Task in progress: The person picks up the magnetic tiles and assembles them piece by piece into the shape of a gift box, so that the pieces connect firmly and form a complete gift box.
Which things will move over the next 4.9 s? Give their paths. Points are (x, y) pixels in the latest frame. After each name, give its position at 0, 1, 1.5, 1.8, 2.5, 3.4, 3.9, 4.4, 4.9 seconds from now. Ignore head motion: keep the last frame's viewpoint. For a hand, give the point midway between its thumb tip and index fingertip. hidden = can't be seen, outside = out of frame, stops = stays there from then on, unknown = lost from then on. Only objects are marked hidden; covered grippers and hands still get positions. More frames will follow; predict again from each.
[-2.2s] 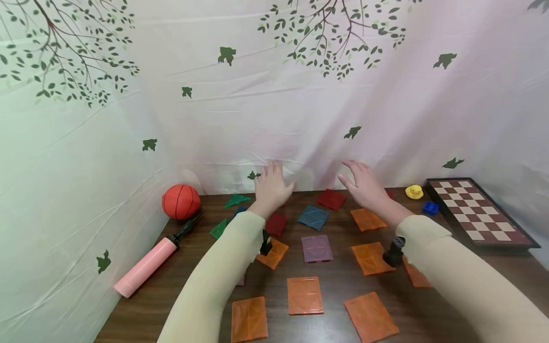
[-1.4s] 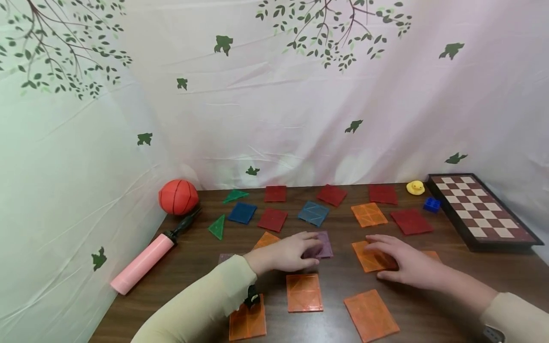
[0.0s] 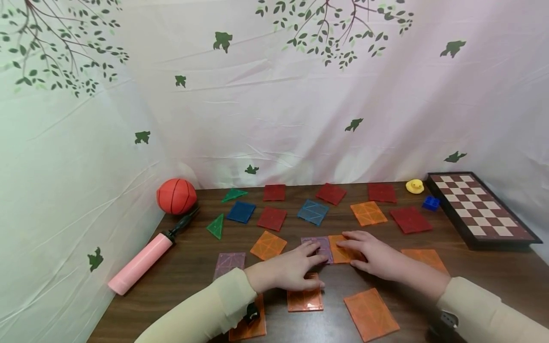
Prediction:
orange square magnetic tile: (369, 213) (358, 216) (341, 222) (340, 223) stops
light blue square magnetic tile: (312, 212) (312, 212) (312, 212) (312, 212) (313, 211) (311, 222) stops
red square magnetic tile: (411, 220) (411, 220) (411, 220) (411, 220) (411, 220) (411, 220) (411, 220) (404, 221) (397, 221)
right hand: (349, 256) (359, 225) (346, 232) (346, 234) (344, 250) (341, 249) (342, 248) (384, 220) (400, 228)

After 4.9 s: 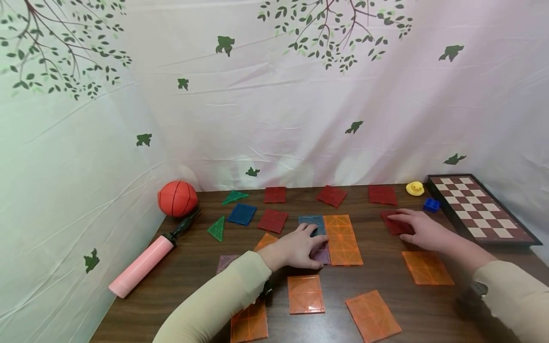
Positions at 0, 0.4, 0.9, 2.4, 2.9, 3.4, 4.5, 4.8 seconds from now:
red square magnetic tile: (398, 223) (370, 225) (365, 226) stops
orange square magnetic tile: (427, 268) (427, 268) (427, 268) (379, 255) (372, 249) stops
orange square magnetic tile: (266, 241) (266, 241) (266, 241) (266, 241) (266, 241) (277, 245) (288, 249) (291, 250)
left hand: (331, 252) (332, 252) (332, 253) (332, 252) (330, 251) (288, 248) (297, 267) (287, 245)
right hand: (401, 230) (372, 231) (368, 232) (379, 266) (367, 257) (364, 255) unknown

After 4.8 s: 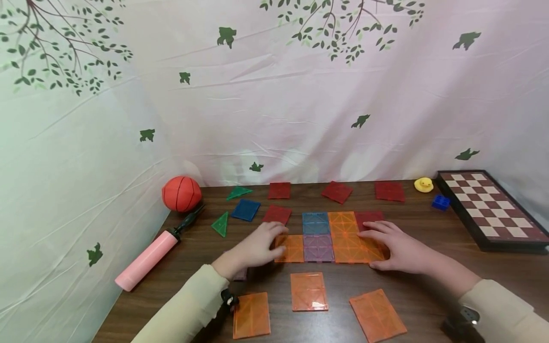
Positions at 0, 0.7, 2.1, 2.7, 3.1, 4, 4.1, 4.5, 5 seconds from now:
red square magnetic tile: (277, 215) (283, 219) (291, 220) stops
red square magnetic tile: (336, 191) (336, 191) (336, 191) (333, 191) (338, 194) (339, 203) stops
left hand: (291, 242) (291, 231) (308, 247) (308, 248) (309, 248) (309, 249) (309, 249) (291, 214) (290, 201)
right hand: (369, 253) (369, 253) (364, 232) (341, 198) (344, 201) (347, 209) (347, 211) (357, 247) (360, 252)

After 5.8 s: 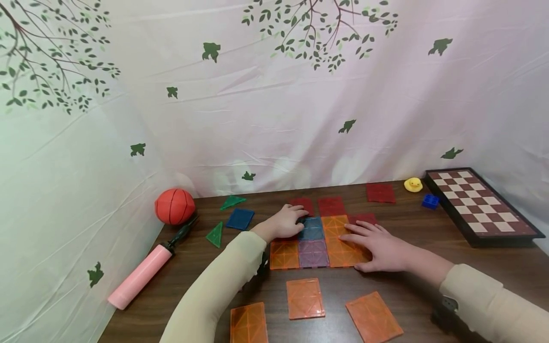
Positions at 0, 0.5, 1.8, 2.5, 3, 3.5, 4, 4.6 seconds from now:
orange square magnetic tile: (374, 317) (374, 317) (374, 317) (350, 288) (348, 285) (348, 275) stops
orange square magnetic tile: (305, 298) (305, 298) (305, 298) (305, 298) (305, 298) (304, 298) (310, 293) (315, 284)

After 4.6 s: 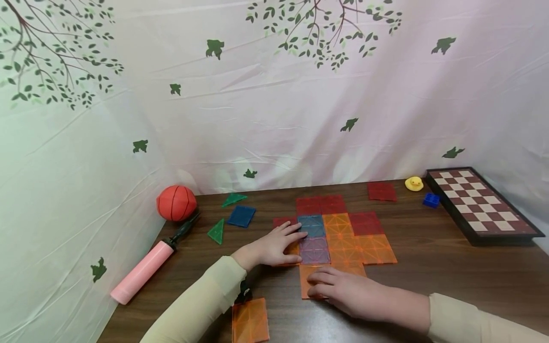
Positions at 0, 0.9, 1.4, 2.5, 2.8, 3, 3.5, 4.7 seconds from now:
red square magnetic tile: (365, 223) (365, 223) (364, 219) (355, 216) stops
orange square magnetic tile: (376, 249) (376, 249) (375, 245) (364, 240) stops
orange square magnetic tile: (349, 270) (351, 282) (352, 279) (354, 258) (354, 255) (355, 256) (350, 255) (350, 255)
orange square magnetic tile: (316, 281) hidden hidden hidden (314, 251) (314, 252) stops
right hand: (320, 301) (390, 226) (389, 218) (366, 217) stops

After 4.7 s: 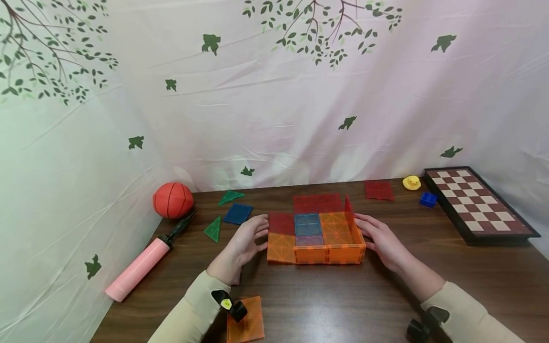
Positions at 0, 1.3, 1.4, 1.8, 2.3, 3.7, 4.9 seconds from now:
purple square magnetic tile: (310, 243) (310, 243) (310, 243) (309, 243) (307, 241) (294, 232) (291, 230)
orange square magnetic tile: (339, 240) (339, 240) (339, 240) (337, 240) (335, 242) (300, 250) (291, 248)
orange square magnetic tile: (334, 223) (334, 223) (334, 223) (334, 224) (336, 225) (327, 242) (322, 245)
red square magnetic tile: (350, 214) (351, 214) (350, 215) (350, 214) (352, 216) (337, 254) (327, 260)
orange square magnetic tile: (359, 238) (359, 237) (359, 238) (359, 237) (356, 241) (306, 265) (293, 264)
orange square magnetic tile: (281, 248) (293, 240) (293, 240) (292, 240) (289, 236) (287, 212) (287, 210)
red square magnetic tile: (281, 224) (291, 216) (291, 216) (290, 215) (292, 212) (312, 204) (314, 207)
red square magnetic tile: (330, 203) (330, 203) (330, 203) (330, 203) (334, 204) (358, 238) (355, 248)
red square magnetic tile: (306, 204) (306, 204) (306, 204) (305, 204) (308, 204) (343, 215) (344, 221)
orange square magnetic tile: (346, 254) (346, 254) (346, 254) (347, 254) (341, 257) (286, 258) (276, 250)
orange square magnetic tile: (311, 254) (311, 254) (311, 254) (311, 255) (304, 252) (278, 230) (275, 224)
left hand: (271, 220) (297, 231) (297, 233) (296, 238) (292, 235) (277, 228) (279, 229)
right hand: (362, 217) (362, 217) (362, 214) (359, 199) (362, 203) (377, 211) (370, 223)

